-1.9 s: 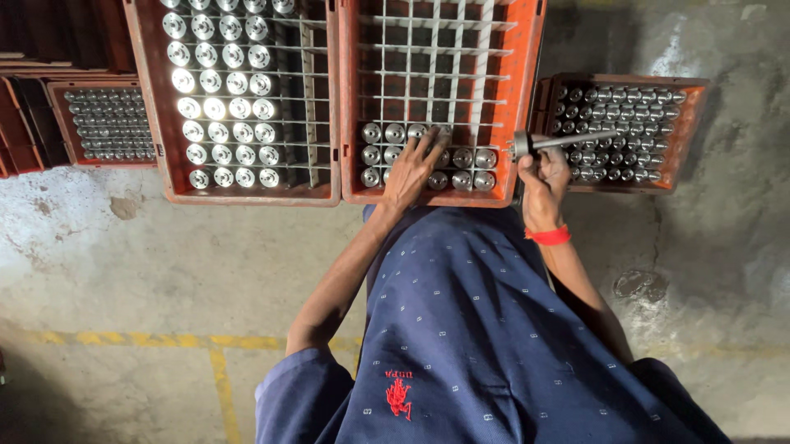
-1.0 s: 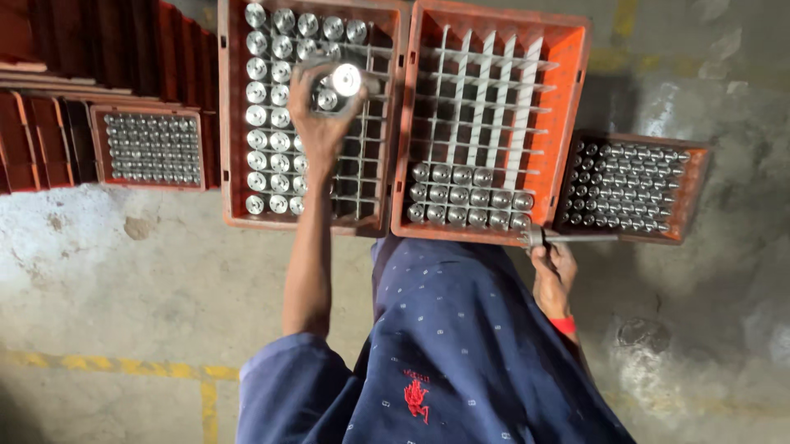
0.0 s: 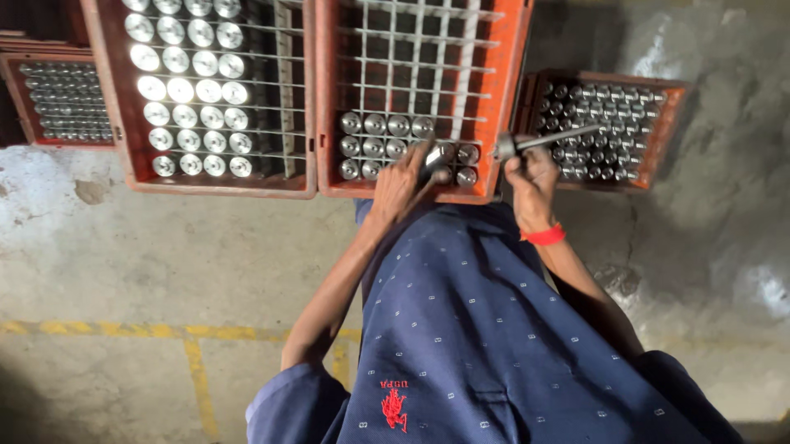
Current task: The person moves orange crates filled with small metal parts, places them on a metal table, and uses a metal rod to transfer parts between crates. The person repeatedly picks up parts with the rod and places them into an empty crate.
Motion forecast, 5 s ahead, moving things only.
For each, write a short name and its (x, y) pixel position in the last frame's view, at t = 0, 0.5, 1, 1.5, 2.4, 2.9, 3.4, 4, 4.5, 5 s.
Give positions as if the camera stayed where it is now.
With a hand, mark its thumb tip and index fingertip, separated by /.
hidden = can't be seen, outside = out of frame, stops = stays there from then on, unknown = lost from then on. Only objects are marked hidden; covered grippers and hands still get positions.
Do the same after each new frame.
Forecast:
metal rod gauge with round pinned head: (538, 141) (545, 173) (537, 206) (479, 152) (565, 152) (526, 170) (458, 165) (450, 182) (502, 141) (508, 157)
shiny metal cylinder: (436, 157) (446, 126) stops
shiny metal cylinder: hidden hidden outside (367, 157) (471, 129) stops
shiny metal cylinder: (239, 143) (239, 143) (239, 143) (239, 143) (239, 143) (239, 143) (212, 166) (403, 202) (402, 166) (349, 95)
left hand: (435, 177)/(429, 141) (344, 107)/(354, 72) outside (398, 160)/(389, 142) (449, 154)/(478, 125) (271, 154)/(247, 132) (237, 176)/(211, 141) (414, 214)/(412, 187) (416, 178)/(400, 143) (328, 125)/(331, 109)
right hand: (505, 161)/(511, 141) (515, 191)/(526, 167) (513, 214)/(517, 201) (453, 180)/(458, 156) (532, 166)/(542, 151) (495, 186)/(504, 164) (434, 186)/(437, 160) (426, 213)/(429, 182) (475, 156)/(481, 137) (478, 170)/(485, 158)

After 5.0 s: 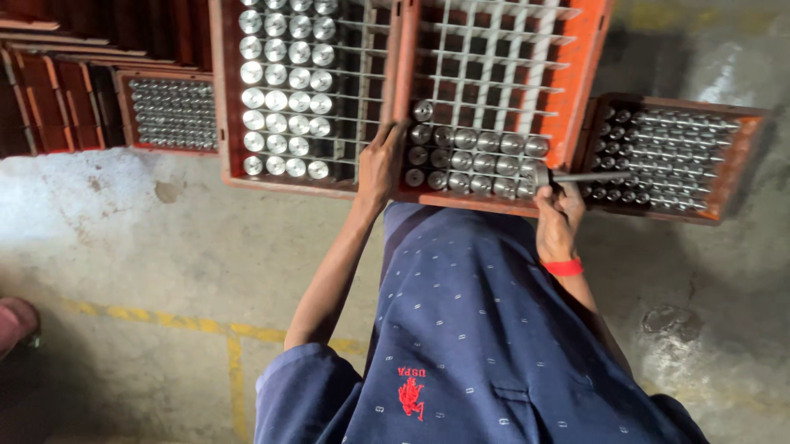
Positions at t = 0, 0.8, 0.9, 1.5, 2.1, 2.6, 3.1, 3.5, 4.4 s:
metal rod gauge with round pinned head: (570, 178) (518, 171) (506, 168) (537, 182) (568, 182) (537, 171) (515, 166) (526, 182) (561, 177)
shiny metal cylinder: (318, 169) (315, 155) (384, 158) (483, 210) (445, 113) stops
shiny metal cylinder: (320, 126) (320, 126) (320, 126) (320, 126) (320, 126) (316, 129) (435, 178) (485, 202) (468, 115)
left hand: (397, 140)/(401, 125) (353, 161)/(339, 149) (409, 165)/(396, 153) (495, 232)/(488, 204) (403, 146)/(410, 124) (333, 133)/(312, 115) (448, 183)/(442, 173) (485, 216)/(481, 191) (343, 118)/(335, 95)
right hand: (539, 188)/(546, 178) (491, 194)/(494, 172) (481, 195)/(486, 169) (511, 211)/(514, 188) (535, 198)/(544, 181) (507, 191)/(513, 168) (486, 200)/(493, 171) (505, 211)/(506, 186) (533, 192)/(539, 174)

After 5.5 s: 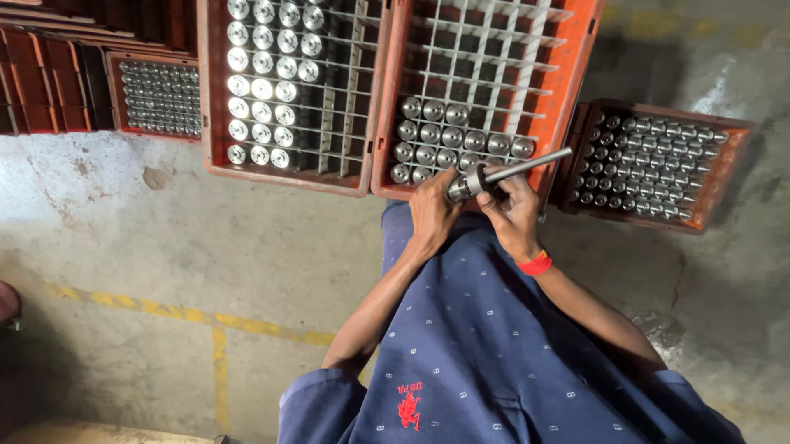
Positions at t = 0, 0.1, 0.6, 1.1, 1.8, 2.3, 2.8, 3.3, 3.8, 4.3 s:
metal rod gauge with round pinned head: (511, 170) (508, 183) (602, 180) (590, 202) (524, 186) (502, 179) (601, 156) (572, 186) (543, 183) (506, 161)
shiny metal cylinder: (458, 189) (460, 193) (476, 126) (479, 115) stops
shiny metal cylinder: (309, 70) (309, 70) (309, 70) (309, 70) (304, 102) (453, 199) (498, 125) (504, 117) stops
shiny metal cylinder: (311, 44) (311, 44) (311, 44) (311, 44) (311, 44) (311, 44) (311, 44) (311, 44) (309, 52) (434, 181)
left hand: (462, 194)/(455, 180) (467, 201)/(464, 177) (452, 147)/(472, 111) (349, 134)/(356, 111) (333, 118)/(309, 97) (466, 213)/(462, 189) (466, 154)/(490, 116) (353, 96)/(355, 71) (325, 62)/(301, 40) (439, 188)/(433, 174)
right hand: (477, 195)/(486, 169) (479, 207)/(486, 179) (565, 189)/(573, 179) (556, 215)/(564, 206) (495, 203)/(500, 182) (477, 206)/(481, 179) (560, 172)/(575, 151) (537, 194)/(546, 177) (509, 196)/(518, 178) (476, 185)/(481, 162)

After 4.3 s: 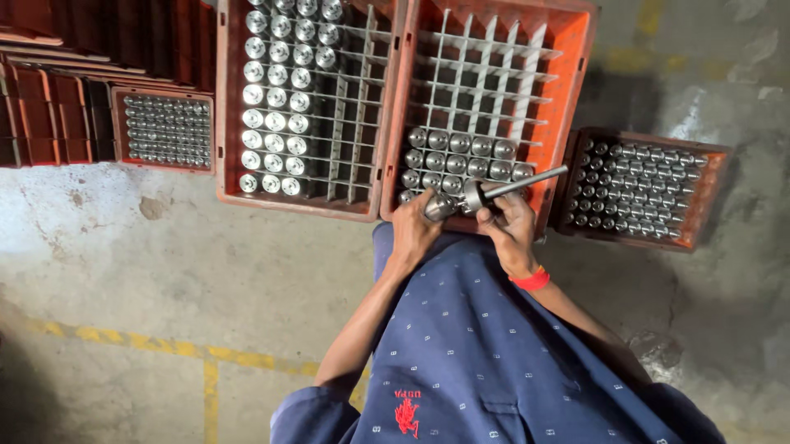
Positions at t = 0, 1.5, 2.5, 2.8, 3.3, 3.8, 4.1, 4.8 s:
metal rod gauge with round pinned head: (506, 187) (596, 205) (573, 102) (575, 98) (576, 98) (576, 105) (572, 109) (622, 134)
shiny metal cylinder: (438, 207) (527, 149) stops
left hand: (442, 214)/(435, 201) (324, 192)/(304, 189) (281, 181)/(286, 179) (283, 182)/(286, 180) (287, 183)/(290, 183) (281, 184)/(279, 183) (277, 186)/(280, 182) (319, 152)/(281, 151)
right hand: (478, 211)/(483, 189) (592, 196)/(578, 202) (539, 115)/(551, 72) (541, 116)/(550, 74) (542, 117)/(550, 71) (541, 121)/(553, 92) (537, 123)/(550, 99) (620, 92)/(579, 106)

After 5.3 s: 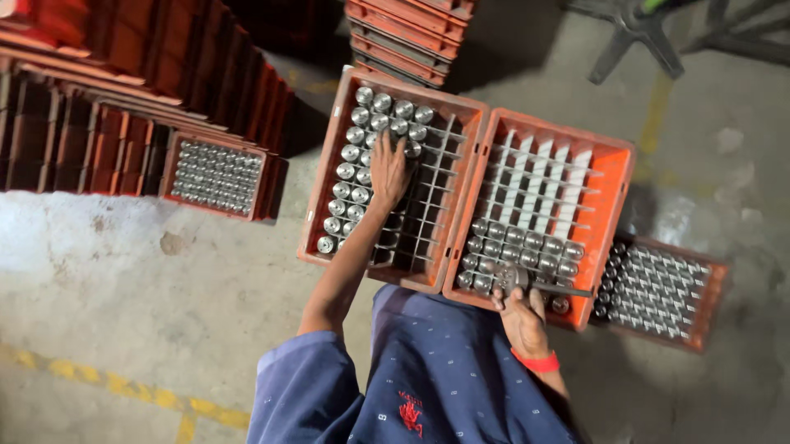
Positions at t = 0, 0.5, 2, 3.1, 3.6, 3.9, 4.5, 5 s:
metal rod gauge with round pinned head: (539, 286) (532, 294) (591, 270) (572, 328) (558, 284) (549, 307) (604, 289) (601, 320)
shiny metal cylinder: (412, 149) (418, 173) (479, 206) (485, 212) stops
shiny metal cylinder: (417, 132) (417, 132) (417, 132) (419, 142) (495, 299) (503, 316) (492, 187) (491, 193)
left hand: (415, 158)/(403, 129) (428, 185)/(416, 166) (455, 222)/(475, 193) (431, 150)/(411, 127) (494, 308)/(490, 292) (503, 322)/(502, 305) (475, 188)/(491, 165) (411, 137)/(426, 112)
right hand: (516, 292)/(510, 265) (496, 314)/(508, 277) (556, 280)/(567, 266) (539, 336)/(551, 316) (526, 312)/(534, 283) (523, 333)/(527, 301) (567, 299)/(583, 280) (563, 327)/(580, 308)

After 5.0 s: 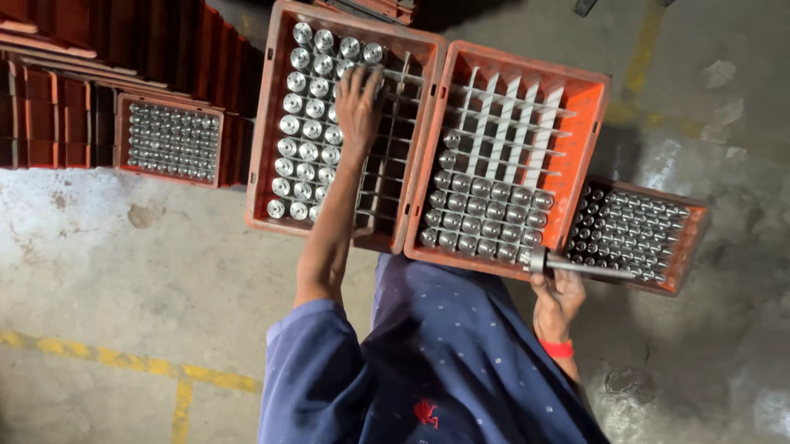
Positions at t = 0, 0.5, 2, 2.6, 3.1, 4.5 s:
metal rod gauge with round pinned head: (570, 266) (562, 291) (566, 214) (538, 226) (509, 230) (530, 223)
shiny metal cylinder: (373, 53) (374, 61) (449, 111) (454, 117) stops
shiny metal cylinder: (314, 214) (314, 214) (314, 214) (308, 209) (301, 205) (454, 161)
left hand: (366, 81)/(380, 49) (390, 68)/(367, 43) (438, 126)/(452, 97) (331, 206)/(315, 182) (326, 213)/(305, 187) (411, 184)/(418, 163)
right hand: (533, 276)/(550, 256) (526, 294)/(541, 277) (532, 223)/(544, 208) (528, 237)/(526, 210) (479, 245)/(485, 222) (502, 229)/(509, 206)

